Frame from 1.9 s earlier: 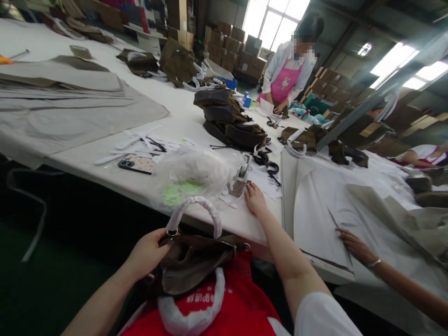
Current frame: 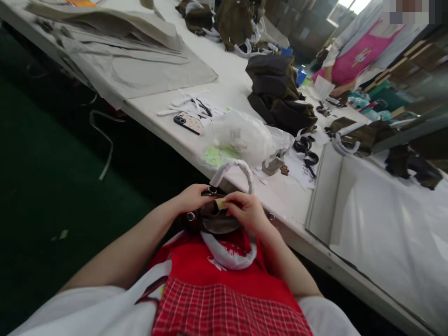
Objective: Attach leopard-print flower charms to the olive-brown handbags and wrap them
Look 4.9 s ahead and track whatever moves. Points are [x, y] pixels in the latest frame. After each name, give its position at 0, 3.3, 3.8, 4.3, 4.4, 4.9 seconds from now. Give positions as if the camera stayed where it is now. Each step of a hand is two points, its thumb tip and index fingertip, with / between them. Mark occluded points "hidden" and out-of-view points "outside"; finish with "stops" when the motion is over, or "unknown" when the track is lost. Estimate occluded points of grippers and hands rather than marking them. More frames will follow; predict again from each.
olive-brown handbag with white-wrapped handles: [217, 216] hidden hidden [228, 220] [224, 222] [221, 207]

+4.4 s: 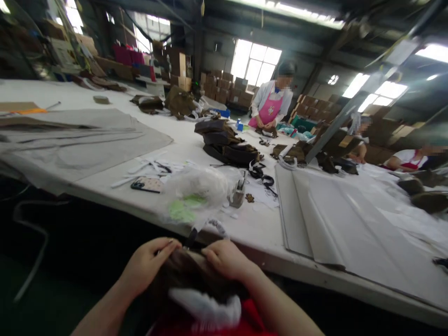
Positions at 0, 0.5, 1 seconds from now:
olive-brown handbag with white-wrapped handles: [196, 280] [195, 263] [199, 265]
left hand: [179, 244]/[181, 250] [174, 228]/[176, 231] [177, 264]/[180, 265]
right hand: [205, 251]/[200, 255] [225, 237]/[222, 241] [233, 231]/[230, 231]

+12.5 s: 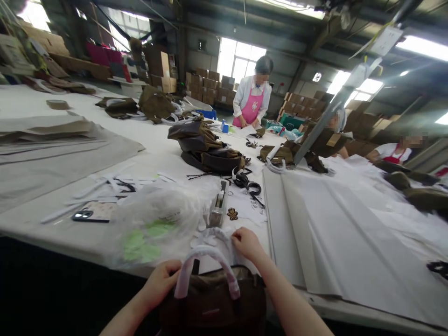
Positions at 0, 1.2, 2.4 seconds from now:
olive-brown handbag with white-wrapped handles: [212, 301] [175, 315] [206, 314]
right hand: [234, 237]/[232, 239] [202, 298]/[198, 301] [235, 282]/[235, 289]

